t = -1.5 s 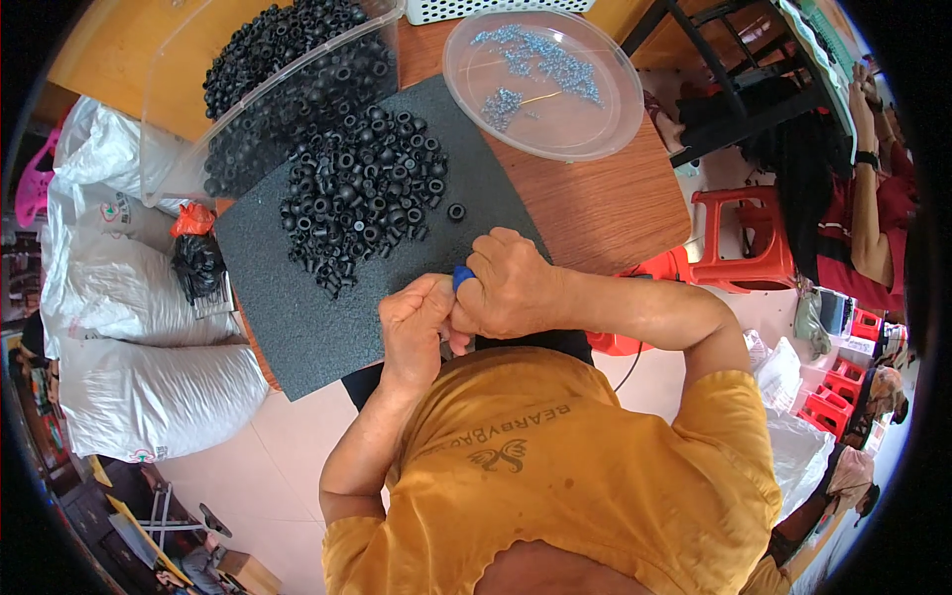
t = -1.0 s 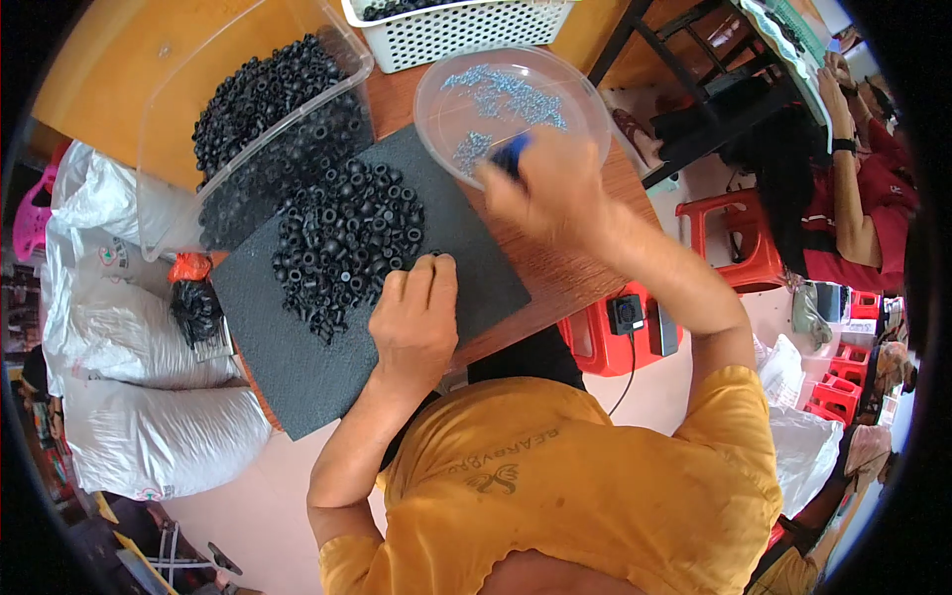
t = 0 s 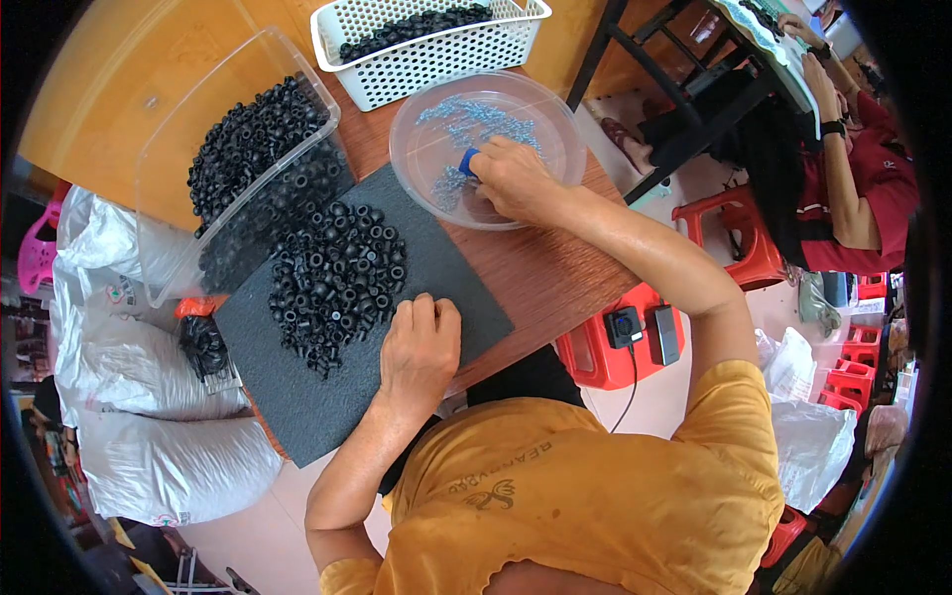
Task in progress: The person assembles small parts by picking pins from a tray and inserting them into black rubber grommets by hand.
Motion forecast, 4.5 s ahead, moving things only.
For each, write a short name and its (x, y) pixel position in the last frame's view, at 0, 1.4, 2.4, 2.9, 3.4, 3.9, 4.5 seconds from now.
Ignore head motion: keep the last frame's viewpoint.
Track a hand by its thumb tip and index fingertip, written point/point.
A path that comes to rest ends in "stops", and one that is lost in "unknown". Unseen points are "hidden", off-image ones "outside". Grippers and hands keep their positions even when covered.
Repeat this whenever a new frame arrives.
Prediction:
black rubber grommet: hidden (420, 347) (415, 352) (403, 359) stops
left hand: (442, 324)/(442, 307) (419, 353)/(408, 331) (418, 360)/(411, 340) (399, 365)/(392, 349) (393, 366)/(389, 348) (393, 351)/(385, 336) (396, 348)/(389, 335)
right hand: (482, 184)/(484, 176) (430, 345)/(432, 328) (418, 350)/(433, 341) (398, 325)/(397, 303) (404, 312)/(408, 300) (419, 351)/(406, 331) (415, 363)/(402, 346)

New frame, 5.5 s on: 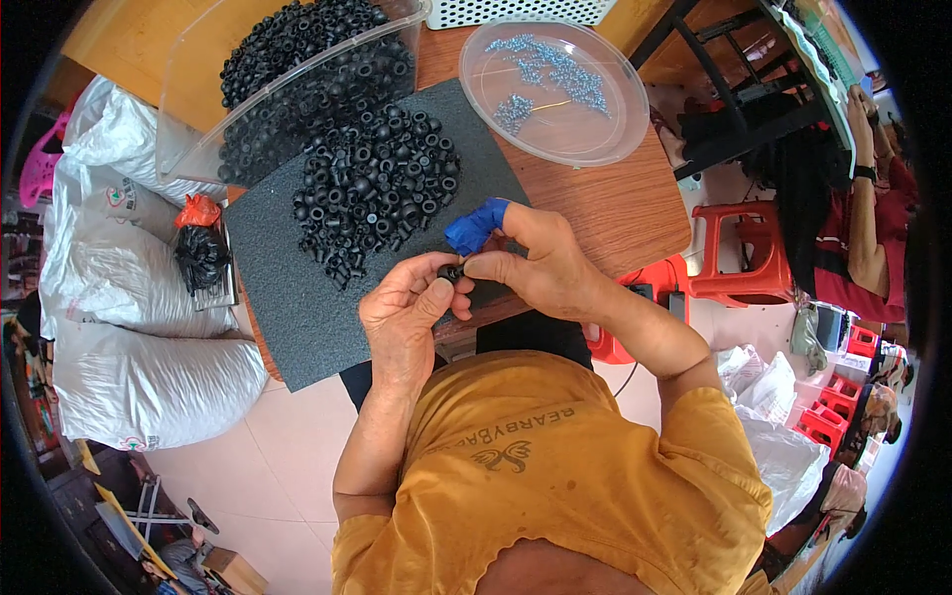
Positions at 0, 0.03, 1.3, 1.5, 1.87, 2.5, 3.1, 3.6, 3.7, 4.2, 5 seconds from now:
black rubber grommet: (449, 274) (449, 274) (452, 272) (449, 272) (453, 271) (461, 275) (463, 278) (465, 280) (464, 281) (471, 265) hidden
left hand: (449, 279)/(450, 257) (450, 279)/(451, 257) (456, 278)/(454, 258) (452, 278)/(452, 258) (454, 272)/(455, 257) (453, 268)/(461, 264) (448, 265)/(457, 265) (453, 271)/(475, 284) (452, 271)/(474, 283) (457, 266)/(467, 271) (468, 201)/(468, 190)
right hand: (475, 260)/(471, 244) (476, 260)/(472, 245) (467, 271)/(460, 255) (464, 275)/(456, 255) (468, 275)/(463, 258) (478, 289)/(476, 257) (464, 292)/(492, 283) (474, 292)/(501, 284) (473, 293)/(500, 284) (476, 272)/(511, 264) (528, 43)/(542, 41)

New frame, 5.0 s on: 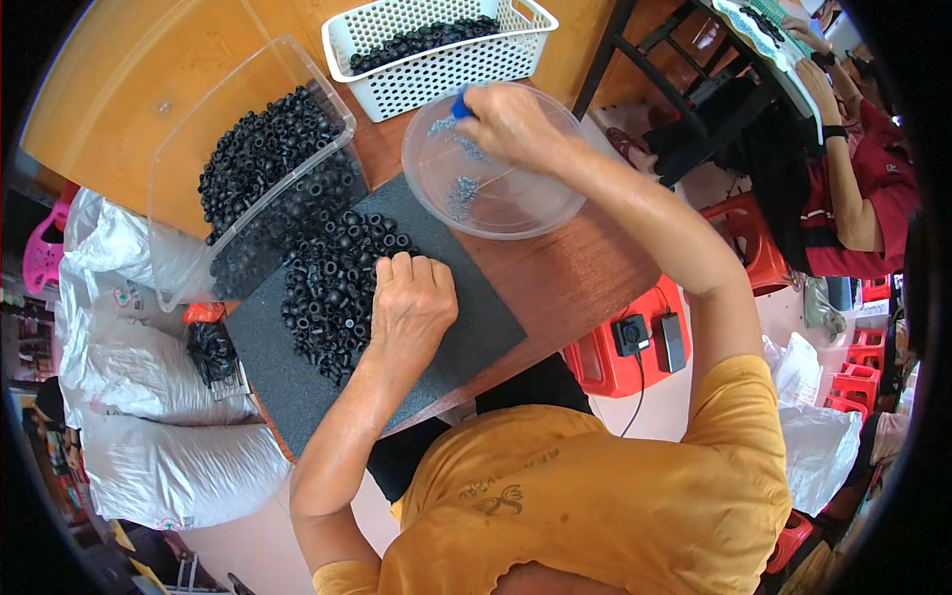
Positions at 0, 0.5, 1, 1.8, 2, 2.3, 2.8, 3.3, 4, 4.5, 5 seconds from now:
small metal pin: hidden hidden hidden (437, 339) (433, 337) (438, 341) (437, 350) (437, 359) (422, 358) (419, 350) hidden
left hand: (435, 288)/(433, 280) (452, 344)/(454, 324) (438, 336)/(439, 321) (422, 346)/(419, 321) (427, 347)/(428, 325) (417, 346)/(427, 334) (423, 351)/(431, 340) (425, 359)/(435, 343) (410, 361)/(422, 348) (406, 355)/(418, 339) (403, 352)/(407, 336)
right hand: (465, 120)/(479, 114) (491, 195)/(495, 186) (502, 207)/(505, 198) (449, 343)/(444, 320) (443, 343)/(436, 322) (450, 345)/(445, 324) (447, 351)/(439, 328) (441, 340)/(458, 325) (422, 300)/(413, 284) (435, 336)/(429, 310) (430, 363)/(410, 346)

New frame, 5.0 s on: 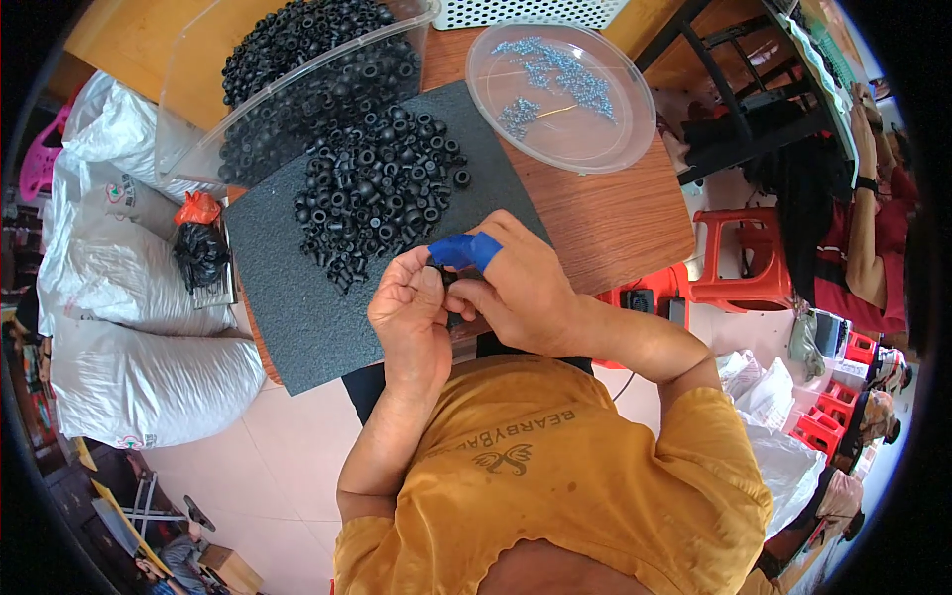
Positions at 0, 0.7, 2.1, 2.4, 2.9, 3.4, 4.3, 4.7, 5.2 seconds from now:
black rubber grommet: (445, 274) (451, 268) (456, 273) (455, 274) (455, 280) (465, 278) stops
left hand: (430, 265)/(435, 250) (442, 272)/(452, 254) (453, 277)/(455, 258) (454, 278)/(458, 261) (458, 279)/(458, 263) (460, 276)/(466, 265) (447, 266)/(457, 262) (455, 275)/(472, 275) (456, 274)/(475, 279)
right hand: (459, 282)/(445, 257) (473, 267)/(472, 237) (481, 272)/(482, 257) (479, 279)/(481, 261) (479, 277)/(479, 263) (482, 276)/(483, 261) (470, 291)/(494, 282) (477, 291)/(506, 285) (482, 305)/(506, 293)

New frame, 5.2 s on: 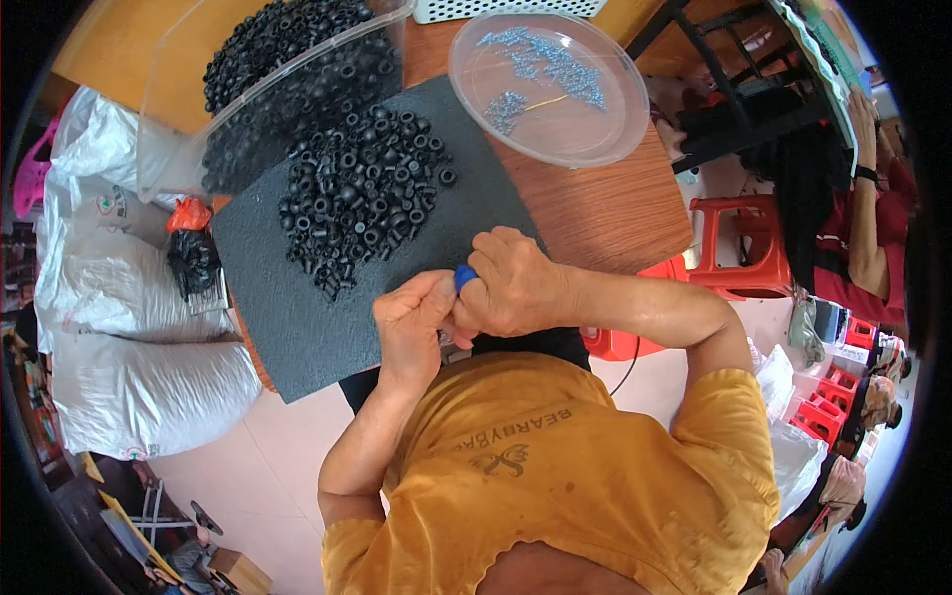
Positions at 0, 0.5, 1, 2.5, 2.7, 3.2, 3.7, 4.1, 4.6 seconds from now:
black rubber grommet: (446, 177) (446, 177) hidden hidden hidden hidden hidden hidden (439, 249)
left hand: (445, 277)/(465, 281) (463, 220)/(467, 194) (449, 195)/(451, 183) (465, 252)/(471, 236) (465, 250)/(470, 236) (466, 251)/(471, 237) (462, 250)/(468, 236) (450, 248)/(444, 235) (445, 248)/(441, 231)
right hand: (474, 306)/(497, 294) (519, 61)/(558, 66) (525, 26)/(546, 22) (525, 139)/(530, 129) (544, 118)/(540, 112) (552, 133)/(558, 125) (533, 132)/(541, 123) (485, 194)/(480, 175) (452, 234)/(456, 224)

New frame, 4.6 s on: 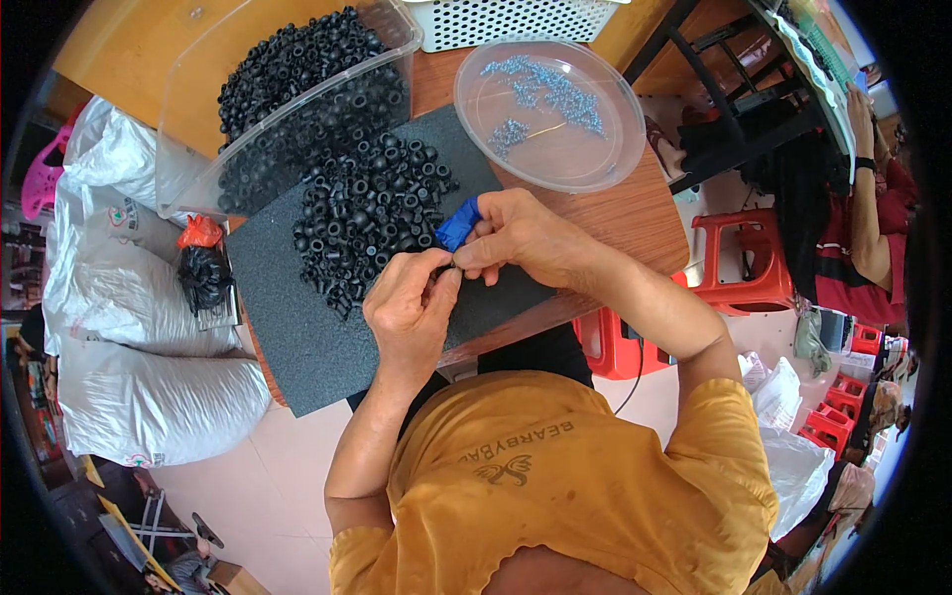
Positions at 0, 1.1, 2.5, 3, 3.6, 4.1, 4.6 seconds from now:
black rubber grommet: (445, 271) (443, 281) (456, 299) (441, 295) stops
small metal pin: (452, 263) (459, 267) hidden (451, 291) stops
left hand: (450, 270)/(447, 254) (439, 285)/(436, 260) (455, 304)/(457, 272) (456, 303)/(443, 282) stops
right hand: (457, 256)/(461, 247) (471, 265)/(470, 243) (467, 291)/(466, 272) (468, 268)/(475, 249) (448, 223)/(455, 211) (447, 241)/(447, 225) (463, 214)/(466, 198)

